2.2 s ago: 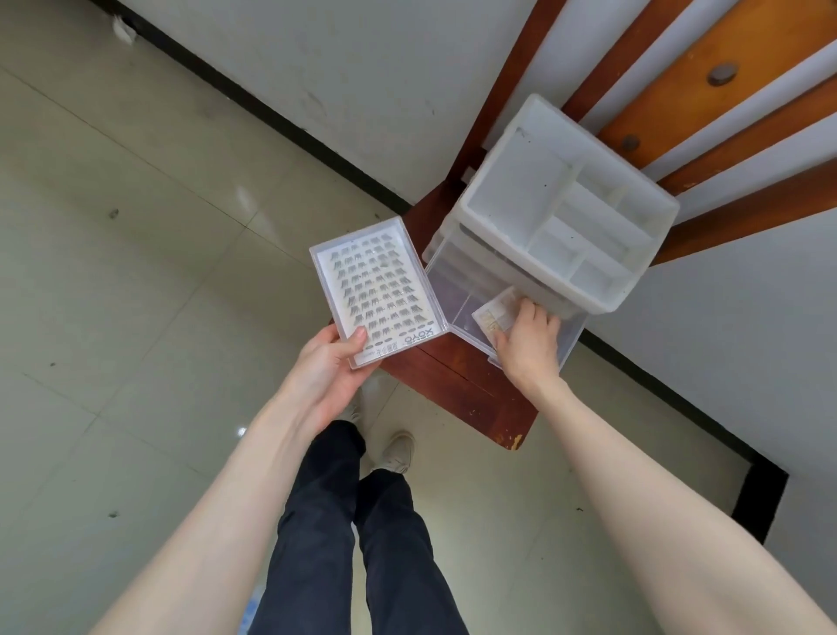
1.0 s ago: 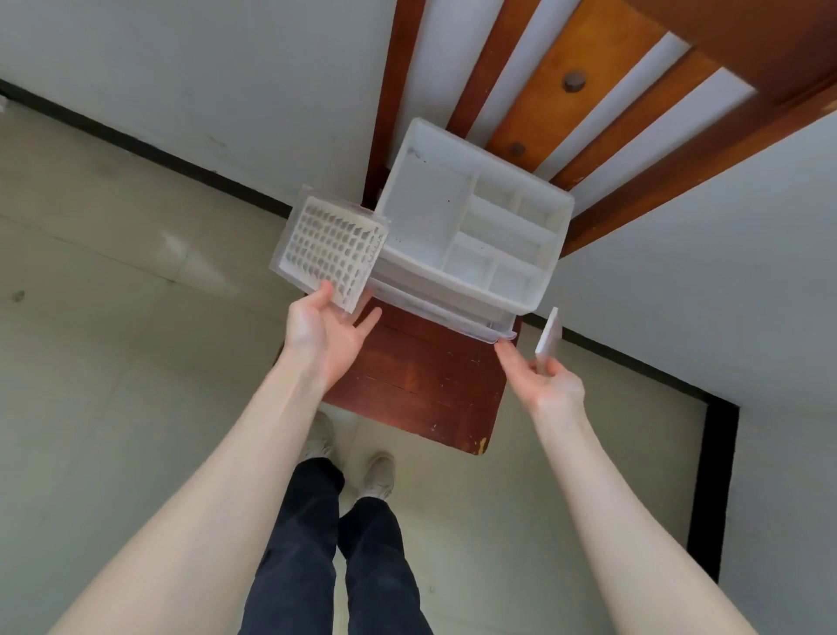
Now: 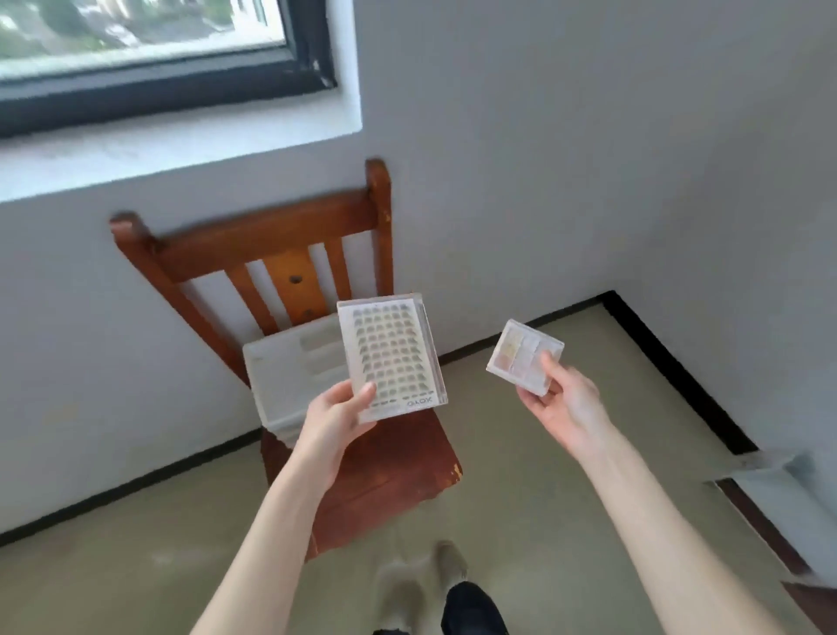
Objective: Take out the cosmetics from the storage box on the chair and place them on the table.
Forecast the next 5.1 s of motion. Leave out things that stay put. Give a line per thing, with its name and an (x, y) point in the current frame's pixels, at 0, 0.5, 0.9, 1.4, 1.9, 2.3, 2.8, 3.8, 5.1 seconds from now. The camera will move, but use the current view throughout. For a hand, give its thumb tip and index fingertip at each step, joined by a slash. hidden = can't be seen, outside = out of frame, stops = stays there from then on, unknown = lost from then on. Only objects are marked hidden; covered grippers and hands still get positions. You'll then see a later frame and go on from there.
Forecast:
clear false eyelash box: (391, 356) (776, 468) outside hidden hidden hidden hidden hidden hidden
pale nine-pan eyeshadow palette: (524, 356) outside hidden hidden hidden hidden hidden hidden hidden
left hand: (375, 384)/(382, 378) (816, 490)/(822, 504) outside unknown
right hand: (536, 357)/(534, 357) outside unknown

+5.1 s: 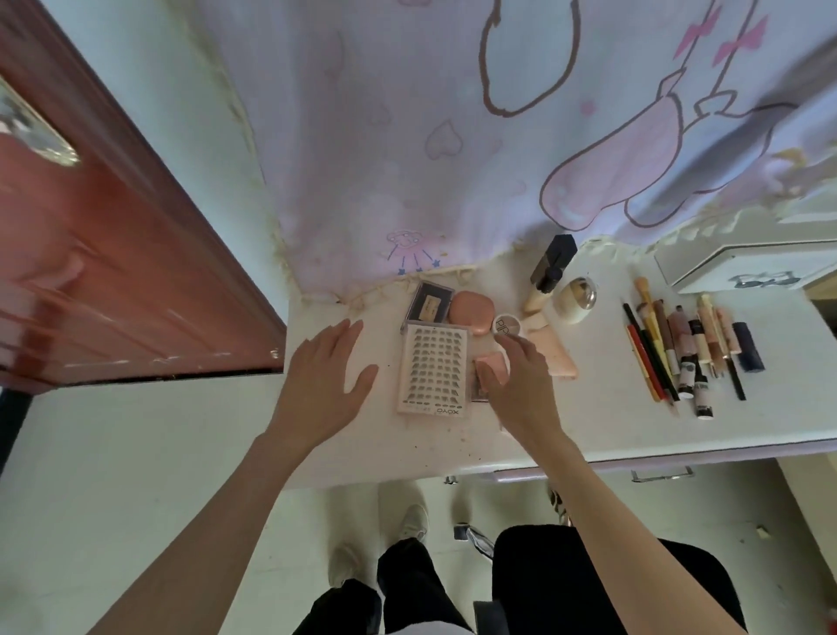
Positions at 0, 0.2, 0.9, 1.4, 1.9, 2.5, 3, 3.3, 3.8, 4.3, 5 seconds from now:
left hand: (371, 364)/(356, 322) (264, 394)/(245, 345) unknown
right hand: (481, 361)/(496, 332) (354, 365)/(365, 313) outside unknown

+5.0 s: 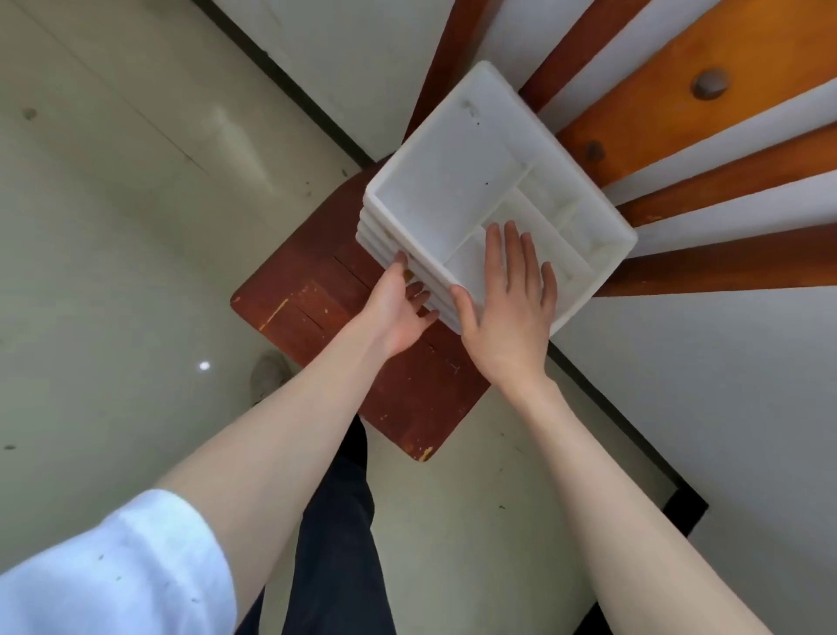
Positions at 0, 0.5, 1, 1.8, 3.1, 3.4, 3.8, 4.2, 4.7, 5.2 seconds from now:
clear plastic bottom drawer: (379, 262) (405, 302) (397, 325) (366, 333) (368, 322) stops
peach four-pan makeup palette: hidden (392, 281) (392, 281) (387, 289) (315, 288) (308, 275) (310, 278) (312, 280) (307, 281) (305, 283)
small pink eyeshadow compact: hidden hidden (450, 314) (450, 314) (446, 314) (426, 304) (418, 320) (413, 328) (392, 329) (383, 317)
left hand: (405, 253)/(424, 265) (370, 277)/(390, 290) (340, 319)/(364, 330) (281, 308)/(285, 264) (285, 299)/(284, 282) (275, 292)/(281, 275) (281, 297)/(293, 279) stops
right hand: (455, 279)/(496, 227) (455, 280)/(493, 225) (455, 281)/(498, 229) (401, 319)/(411, 310) (410, 332)/(425, 305) (386, 313)/(407, 280) (369, 323)/(384, 300) (401, 333)/(420, 301) (388, 318)/(395, 310) (376, 307)/(384, 298)

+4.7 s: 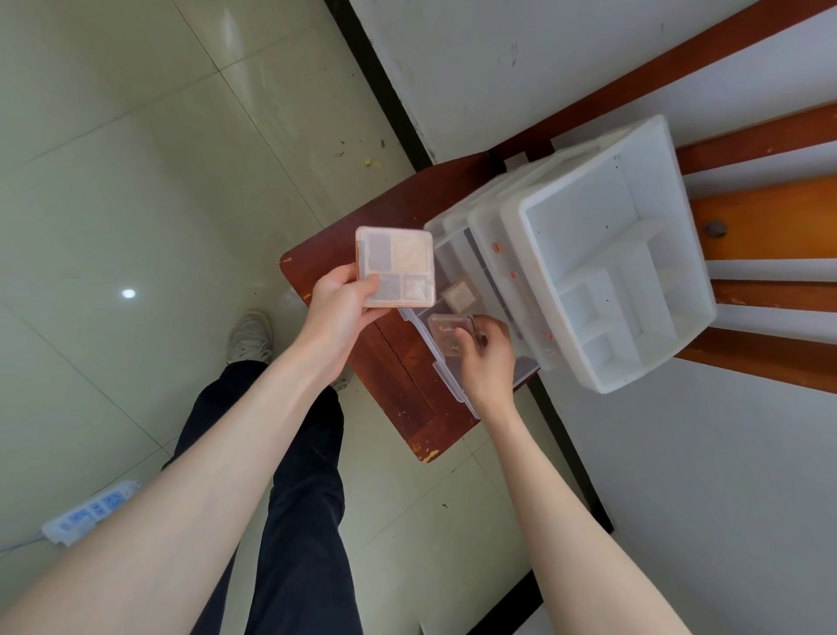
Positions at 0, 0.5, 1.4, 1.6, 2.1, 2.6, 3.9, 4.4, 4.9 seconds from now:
clear plastic bottom drawer: (464, 325) (464, 325) (473, 328) (476, 331) (494, 307) (496, 300) hidden hidden hidden
peach four-pan makeup palette: (395, 267) (392, 267) (405, 243) (414, 242) (441, 217) (428, 265) hidden hidden hidden
small pink eyeshadow compact: (452, 334) (447, 319) (489, 408) (505, 403) (535, 382) (525, 409) hidden hidden hidden
left hand: (375, 282)/(382, 264) (370, 279)/(381, 263) (385, 258)/(400, 249) (395, 257)/(402, 246) (433, 244)/(446, 234) (407, 285)/(412, 270) unknown
right hand: (460, 324)/(462, 316) (447, 309)/(456, 301) (489, 411)/(484, 400) (502, 411)/(490, 397) (528, 389)/(533, 368) (532, 415)/(520, 401) unknown

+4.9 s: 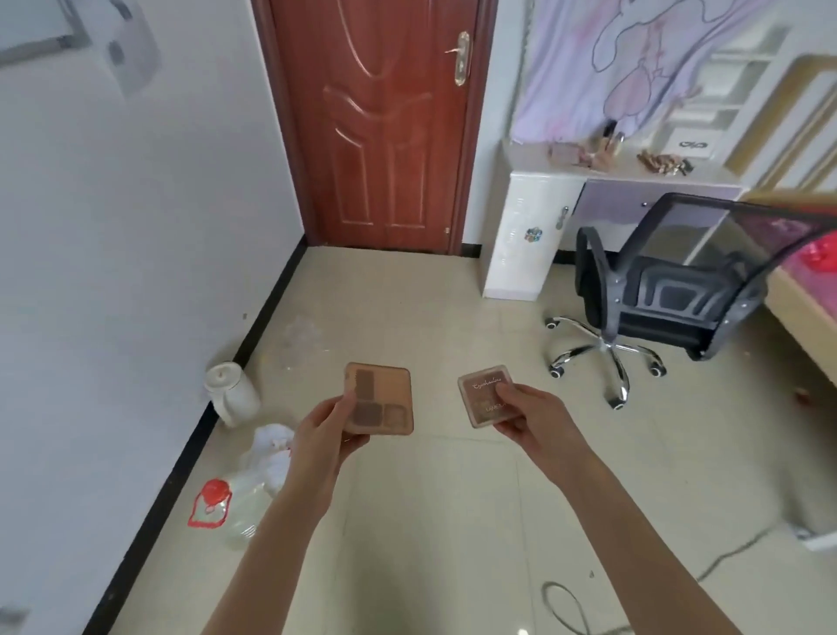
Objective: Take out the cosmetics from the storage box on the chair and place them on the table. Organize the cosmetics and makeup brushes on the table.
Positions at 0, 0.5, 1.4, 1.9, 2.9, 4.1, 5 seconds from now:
peach four-pan makeup palette: (379, 399) (464, 257) (520, 147) (549, 143) (569, 151) stops
small pink eyeshadow compact: (489, 395) (524, 266) (562, 148) (585, 142) (598, 158) (589, 158) (589, 158)
left hand: (352, 399)/(364, 401) (447, 258)/(454, 262) (510, 143)/(513, 150) (541, 139)/(540, 148) (562, 148)/(559, 152) (586, 119)/(585, 115) (613, 111)/(608, 105)
right hand: (495, 390)/(486, 391) (528, 267)/(521, 266) (565, 151)/(563, 151) (587, 145)/(585, 145) (601, 159)/(601, 164) (614, 126)/(621, 126) (628, 118)/(627, 114)

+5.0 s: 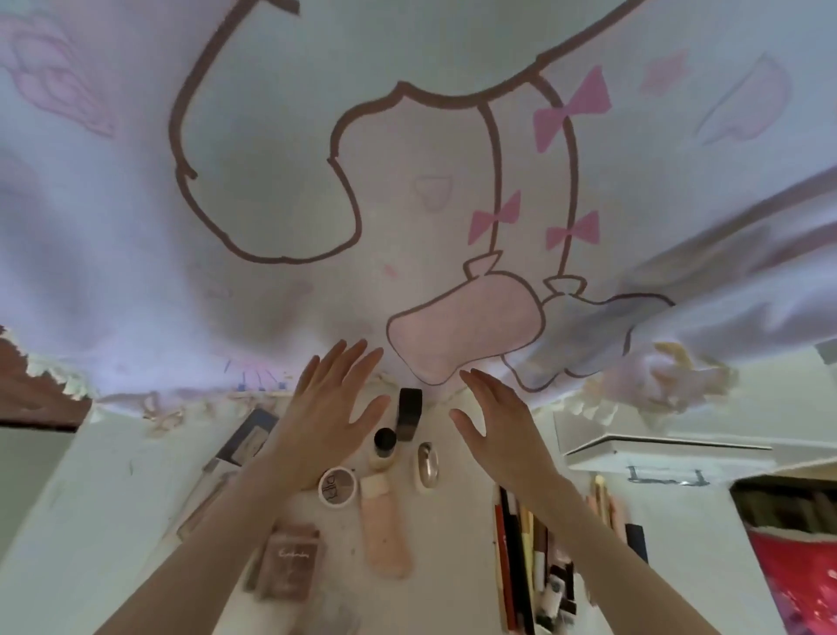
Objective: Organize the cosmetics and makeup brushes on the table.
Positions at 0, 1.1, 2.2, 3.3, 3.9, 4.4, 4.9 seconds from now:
dark blue rectangular compact: (250, 440) (250, 440) (258, 435) (204, 403) (154, 527) (171, 499) (192, 470)
left hand: (384, 392)/(380, 342) (192, 581)/(183, 523) (161, 478)/(170, 445) (158, 473)/(170, 444) (151, 507)/(127, 436) (176, 472)/(156, 382) (199, 450)/(184, 365)
right hand: (450, 406)/(460, 364) (290, 534)/(280, 485) (260, 449)/(249, 409) (189, 424)/(217, 409) (145, 540)/(129, 527) (150, 524)/(131, 507) (166, 499)/(159, 474)

